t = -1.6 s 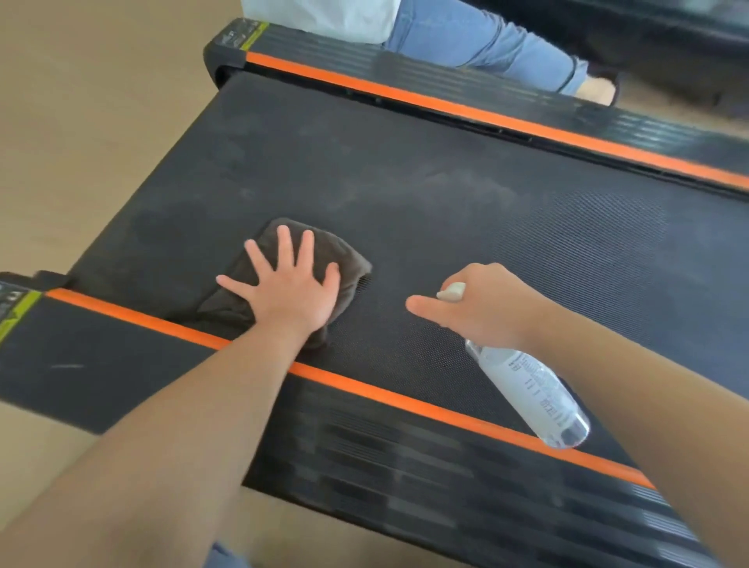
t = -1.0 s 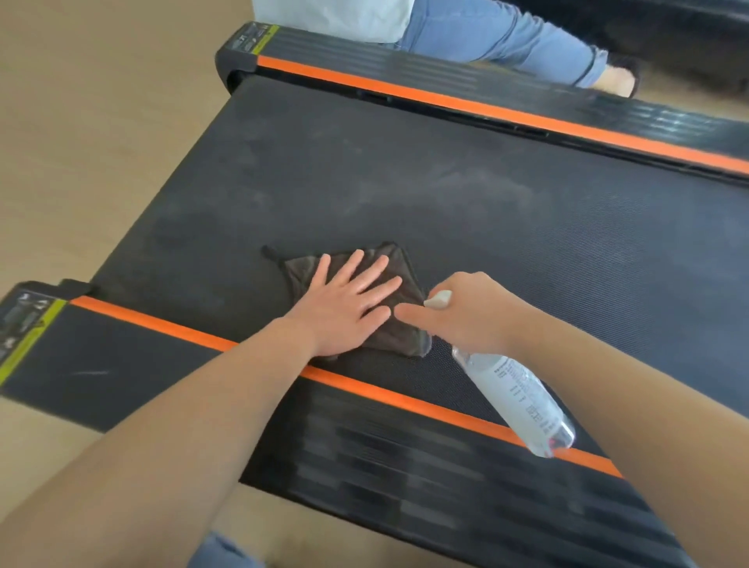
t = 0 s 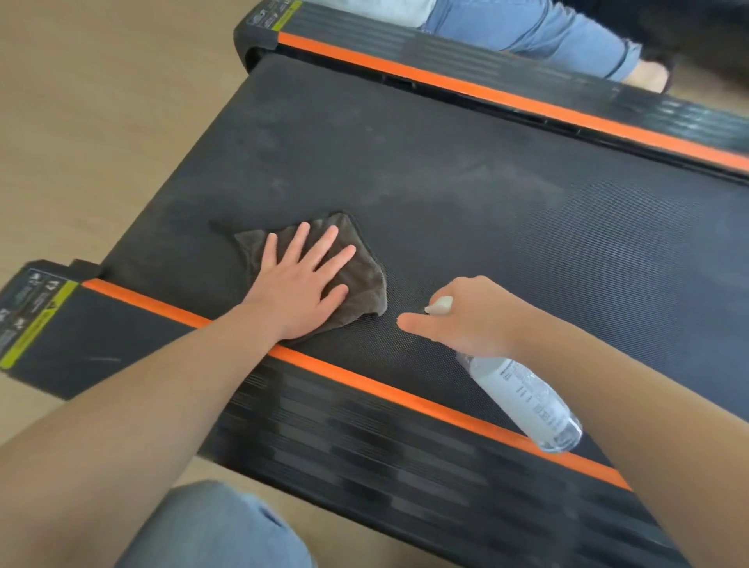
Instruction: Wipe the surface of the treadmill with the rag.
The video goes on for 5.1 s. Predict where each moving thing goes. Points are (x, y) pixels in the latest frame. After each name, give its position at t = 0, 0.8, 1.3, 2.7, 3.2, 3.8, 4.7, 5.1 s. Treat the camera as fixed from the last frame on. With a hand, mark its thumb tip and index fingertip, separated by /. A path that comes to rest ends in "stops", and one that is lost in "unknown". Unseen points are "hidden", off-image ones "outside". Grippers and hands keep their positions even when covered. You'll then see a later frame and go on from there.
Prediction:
dark gray rag: (314, 272) (286, 260) (302, 261) (387, 303) (338, 272) (192, 258) (253, 234) (254, 224)
clear spray bottle with white label: (507, 381) (471, 368) (479, 367) (510, 375) (459, 363) (361, 345) (344, 316) (341, 318)
left hand: (343, 284)/(347, 244) (332, 255)/(311, 221) (318, 255)/(320, 224) (456, 357)/(466, 330) (381, 293)/(376, 250) (200, 241)/(155, 223) (268, 255)/(259, 216) (276, 254)/(273, 224)
right hand: (397, 311)/(445, 331) (361, 324)/(420, 331) (368, 308)/(433, 314) (411, 284)/(465, 313) (357, 274)/(409, 305) (242, 291)/(307, 312) (239, 236)/(305, 271) (237, 239)/(302, 276)

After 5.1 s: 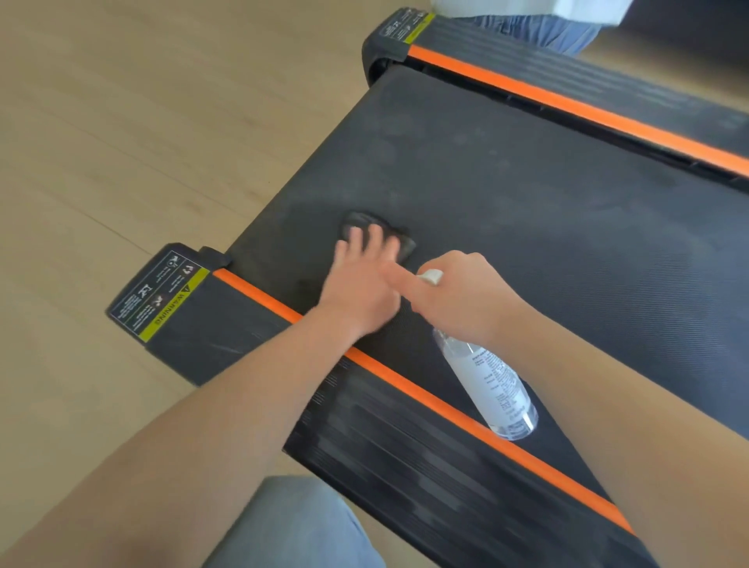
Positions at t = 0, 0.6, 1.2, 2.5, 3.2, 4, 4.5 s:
dark gray rag: (372, 238) (325, 231) (376, 232) (332, 309) (327, 292) (373, 278) (324, 243)
clear spray bottle with white label: (475, 361) (439, 340) (447, 350) (464, 352) (486, 351) (472, 353) (463, 353)
left hand: (389, 271)/(388, 239) (339, 244)/(318, 207) (402, 283)/(393, 237) (389, 319)/(403, 331) (402, 284)/(397, 251) (375, 245)/(376, 238) (312, 182)/(316, 188)
right hand: (383, 262)/(432, 305) (345, 250)/(411, 280) (351, 265)/(398, 291) (404, 307)/(406, 309) (422, 308)/(431, 297) (412, 299)/(420, 300) (402, 301)/(405, 300)

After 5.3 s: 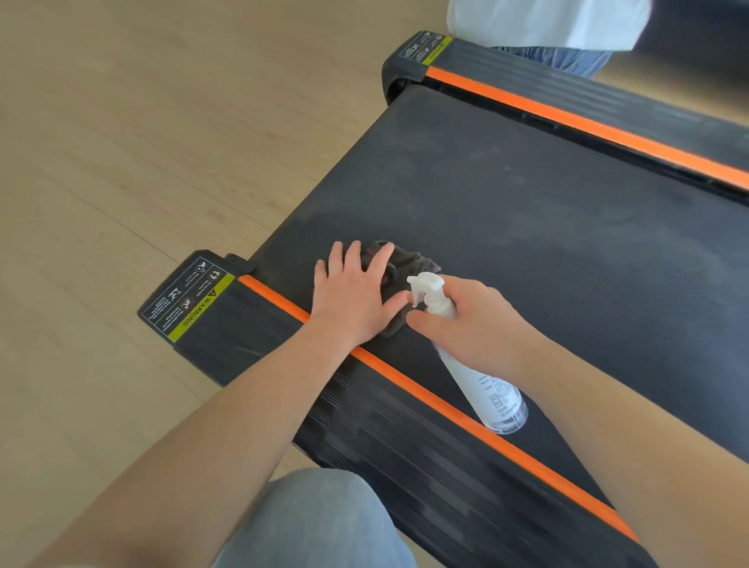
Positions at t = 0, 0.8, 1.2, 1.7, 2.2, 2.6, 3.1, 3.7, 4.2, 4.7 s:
dark gray rag: (392, 281) (312, 239) (332, 251) (274, 235) (299, 239) (369, 269) (337, 280) (357, 291) (459, 348) (427, 334)
clear spray bottle with white label: (472, 361) (474, 361) (459, 367) (460, 357) (457, 356) (480, 367) (501, 377) (573, 433) (589, 418) (616, 432)
left hand: (404, 290)/(381, 247) (313, 250)/(292, 247) (322, 258)/(304, 252) (291, 260)/(278, 264) (288, 252)/(281, 258) (368, 282)/(365, 285) (369, 271)/(351, 258) (395, 281)/(378, 281) (539, 407)/(513, 396) (488, 328)/(470, 323)
right hand: (414, 309)/(426, 315) (417, 309)/(415, 307) (394, 323)/(401, 321) (399, 310)/(398, 309) (394, 287)/(421, 313) (425, 294)/(453, 327) (446, 298)/(476, 329) (498, 336)/(521, 378) (530, 315)/(555, 353) (566, 328)/(578, 367)

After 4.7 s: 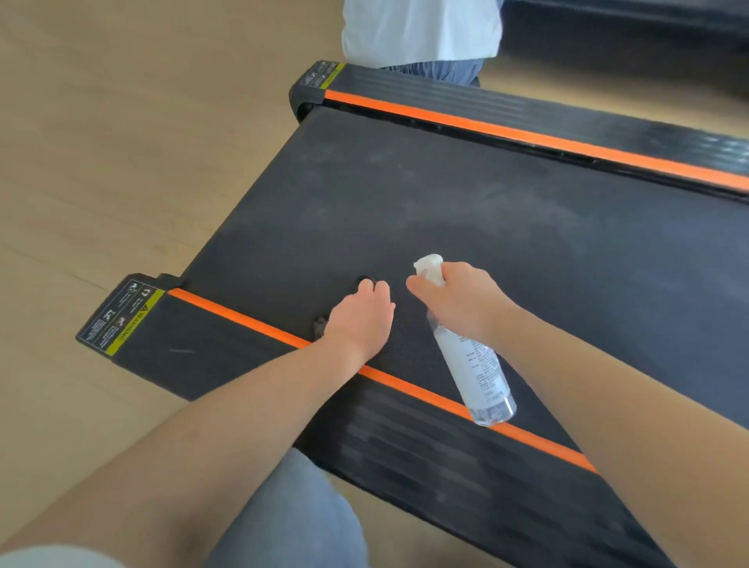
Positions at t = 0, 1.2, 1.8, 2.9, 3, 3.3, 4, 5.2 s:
dark gray rag: (339, 310) (488, 364) (527, 368) (338, 262) (337, 255) (338, 255) (304, 239) (276, 234)
clear spray bottle with white label: (466, 347) (625, 400) (643, 386) (424, 334) (422, 334) (403, 344) (384, 295) (335, 288)
left hand: (387, 296)/(376, 296) (573, 373)/(560, 355) (583, 409)/(570, 401) (360, 270)/(355, 267) (359, 270)/(354, 267) (358, 276)/(353, 269) (337, 239)/(335, 241) (300, 242)/(302, 240)
right hand: (418, 275)/(436, 305) (564, 325)/(582, 352) (601, 314)/(614, 337) (393, 266)/(408, 293) (392, 265)/(405, 293) (383, 259)/(400, 292) (380, 223)/(386, 251) (325, 229)/(332, 242)

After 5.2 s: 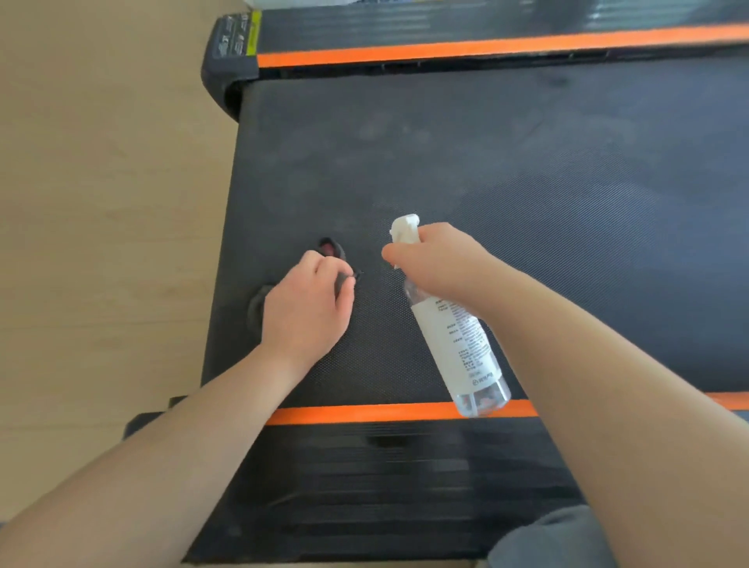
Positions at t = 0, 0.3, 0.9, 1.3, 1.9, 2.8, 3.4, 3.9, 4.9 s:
dark gray rag: (309, 279) (304, 247) (309, 280) (308, 281) (322, 273) (279, 194) (283, 298) (251, 298) (243, 345)
clear spray bottle with white label: (448, 326) (431, 341) (318, 503) (249, 461) (354, 380) (279, 331) (296, 358) (290, 350) (270, 359)
left hand: (347, 277)/(344, 272) (327, 253)/(325, 250) (333, 296)/(334, 295) (328, 301)/(332, 297) (332, 304)/(332, 299) (302, 219)/(309, 213) (302, 335)/(314, 331) (286, 363)/(292, 362) (257, 411)/(280, 397)
right hand: (393, 252)/(413, 267) (383, 254)/(399, 281) (312, 347)/(320, 390) (270, 295)/(272, 345) (357, 279)/(361, 303) (285, 217)/(296, 258) (300, 247)/(306, 285) (281, 247)/(289, 281) (252, 254)/(276, 295)

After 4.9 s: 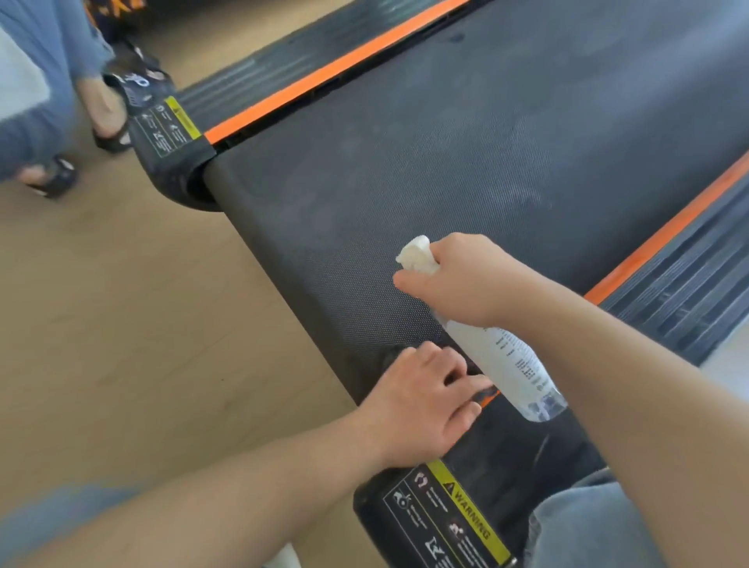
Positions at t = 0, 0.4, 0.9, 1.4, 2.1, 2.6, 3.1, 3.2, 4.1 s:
dark gray rag: (410, 363) (413, 319) (426, 371) hidden hidden (427, 328) (382, 290) (394, 303) (312, 245)
clear spray bottle with white label: (483, 336) (464, 330) (432, 331) (444, 322) (490, 308) (506, 279) (447, 255) (427, 234) (302, 204)
left hand: (473, 397)/(476, 376) (416, 334)/(433, 325) (409, 372)/(439, 373) (426, 372)/(428, 371) (470, 338)/(458, 343) (441, 334)/(432, 309) (418, 321)/(441, 312) (426, 356)/(448, 350) (354, 278)/(348, 280)
right hand: (400, 271)/(438, 291) (382, 259)/(416, 277) (350, 255)/(385, 275) (365, 255)/(393, 274) (424, 242)/(452, 264) (436, 214)/(455, 237) (395, 180)/(416, 207) (375, 158)/(399, 187) (241, 143)/(270, 172)

